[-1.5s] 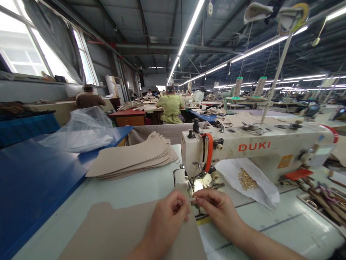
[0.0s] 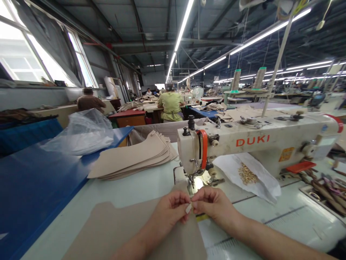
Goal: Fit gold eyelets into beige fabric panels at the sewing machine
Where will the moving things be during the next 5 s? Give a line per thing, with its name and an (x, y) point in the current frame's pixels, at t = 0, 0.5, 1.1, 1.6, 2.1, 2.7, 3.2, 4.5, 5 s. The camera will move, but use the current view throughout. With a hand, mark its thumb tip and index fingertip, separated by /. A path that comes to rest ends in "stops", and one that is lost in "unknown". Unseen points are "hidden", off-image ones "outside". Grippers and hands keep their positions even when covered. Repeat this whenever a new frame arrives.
beige fabric panel: (131, 231) (131, 231) (131, 231) (131, 231) (131, 231) (131, 231) (129, 244) (132, 250) (133, 249)
small beige tab with gold ring: (189, 207) (189, 207) (191, 203) (191, 204) (191, 205) (192, 205) (187, 204) (189, 199) (190, 201)
left hand: (193, 207)/(190, 206) (186, 210)/(185, 213) (192, 208)/(187, 208) (191, 207)/(187, 205) (190, 207)/(194, 208) (187, 205)/(190, 207) (177, 218)/(181, 202) (185, 203)/(188, 208) (186, 203)/(189, 209)
right hand: (191, 205)/(193, 204) (193, 212)/(193, 214) (196, 205)/(196, 209) (191, 207)/(196, 204) (192, 206)/(195, 209) (197, 207)/(197, 212) (193, 206)/(191, 207) (196, 206)/(191, 208) (205, 225)/(203, 222)

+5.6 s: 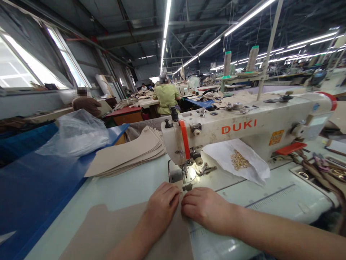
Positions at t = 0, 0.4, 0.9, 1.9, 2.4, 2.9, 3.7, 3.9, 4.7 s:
beige fabric panel: (129, 231) (130, 229) (130, 229) (134, 222) (145, 204) stops
small beige tab with gold ring: (181, 192) (181, 193) (181, 192) (183, 186) (186, 175) stops
left hand: (178, 192)/(181, 198) (180, 192)/(182, 197) (179, 191)/(182, 197) (182, 188)/(186, 189) (184, 177)/(188, 177) (184, 175)/(188, 177) (183, 181)/(187, 177) stops
right hand: (183, 217)/(189, 216) (183, 217)/(189, 217) (183, 216)/(189, 216) (187, 202)/(188, 199) (190, 188)/(190, 187) (190, 188)/(189, 187) (190, 193)/(189, 191) stops

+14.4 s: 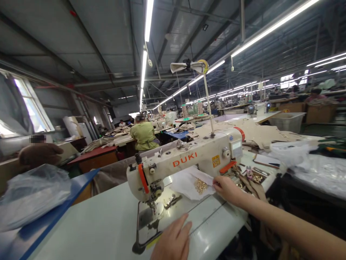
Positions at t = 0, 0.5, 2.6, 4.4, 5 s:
white wrapper with gold eyelets: (197, 185) (202, 188) (209, 183) (207, 207) (209, 208)
left hand: (184, 239)/(193, 227) (184, 202)/(190, 205) (211, 192)/(207, 182) (218, 203)/(214, 204) (216, 213)/(214, 205)
right hand: (216, 186)/(214, 188) (227, 197)/(221, 194) (216, 186)/(212, 189) (204, 199)/(200, 203) (195, 171)/(198, 191)

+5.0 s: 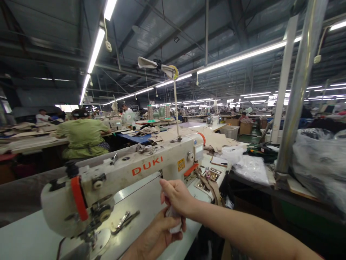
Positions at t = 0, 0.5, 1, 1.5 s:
white wrapper with gold eyelets: (174, 219) (175, 227) hidden hidden
left hand: (181, 221)/(179, 213) (182, 226)/(182, 222) (182, 233)/(174, 233) (185, 226)/(185, 223)
right hand: (161, 179)/(162, 201) (164, 205)/(154, 211) (155, 220)/(164, 224) (155, 202)/(171, 209)

